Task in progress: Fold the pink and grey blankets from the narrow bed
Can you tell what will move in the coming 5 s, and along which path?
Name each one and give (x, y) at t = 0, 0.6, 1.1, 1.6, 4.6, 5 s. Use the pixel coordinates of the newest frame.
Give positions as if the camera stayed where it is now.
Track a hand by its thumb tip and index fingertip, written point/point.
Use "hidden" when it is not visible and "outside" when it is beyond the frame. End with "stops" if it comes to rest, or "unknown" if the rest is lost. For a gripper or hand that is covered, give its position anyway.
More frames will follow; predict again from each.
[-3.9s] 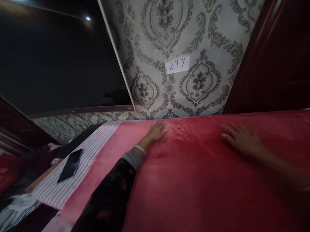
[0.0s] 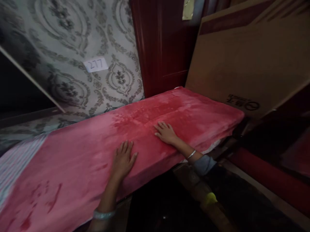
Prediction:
pink fleece blanket: (136, 139) (136, 139) (136, 139) (136, 139) (146, 139) (145, 140)
right hand: (154, 134)/(154, 127) (202, 114)/(205, 111) (200, 109)/(201, 105) (204, 112)/(205, 108) unknown

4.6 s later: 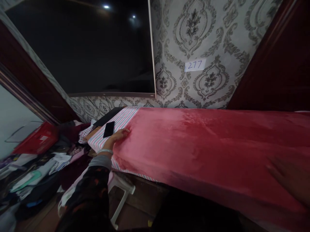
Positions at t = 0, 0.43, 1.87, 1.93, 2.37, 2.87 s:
pink fleece blanket: (218, 148) (216, 149) (220, 155) (220, 155) (220, 155) (229, 159)
left hand: (127, 136)/(129, 133) (127, 129)/(126, 128) (116, 97)/(114, 95) (117, 97)/(114, 95) (118, 100)/(115, 98) (118, 107)/(117, 106)

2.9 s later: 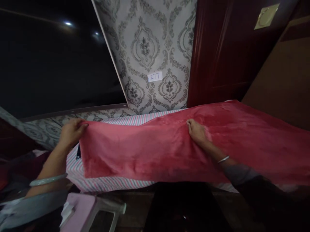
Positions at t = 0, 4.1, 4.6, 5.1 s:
pink fleece blanket: (191, 147) (186, 128) (179, 128) (184, 129)
right hand: (187, 123)/(186, 125) (180, 140)/(174, 135) (184, 139)/(180, 137) (186, 143)/(182, 140)

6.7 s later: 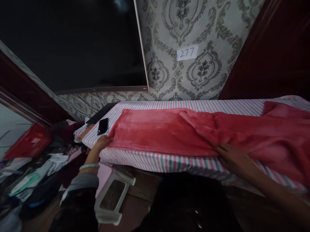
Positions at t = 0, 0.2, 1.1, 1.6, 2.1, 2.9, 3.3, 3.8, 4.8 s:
pink fleece blanket: (213, 132) (211, 133) (187, 128) (191, 125) (190, 123) (197, 123) (180, 124) (177, 123) (191, 125)
right hand: (220, 154)/(211, 149) (219, 154)/(210, 149) (227, 153)/(214, 142) outside outside (247, 100)/(235, 96) (195, 146)/(189, 140) outside outside

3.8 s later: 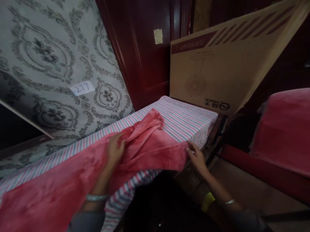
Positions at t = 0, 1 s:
left hand: (131, 137)/(132, 132) (150, 124)/(150, 127)
right hand: (187, 146)/(186, 141) (161, 124)/(158, 124)

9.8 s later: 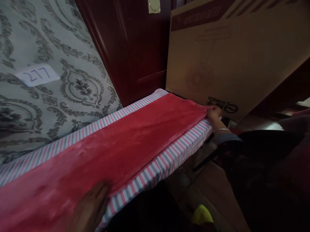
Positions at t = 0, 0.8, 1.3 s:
pink fleece blanket: (97, 161) (112, 146) (113, 148)
left hand: (104, 197)/(113, 187) (154, 147)/(159, 139) (154, 151)/(159, 139)

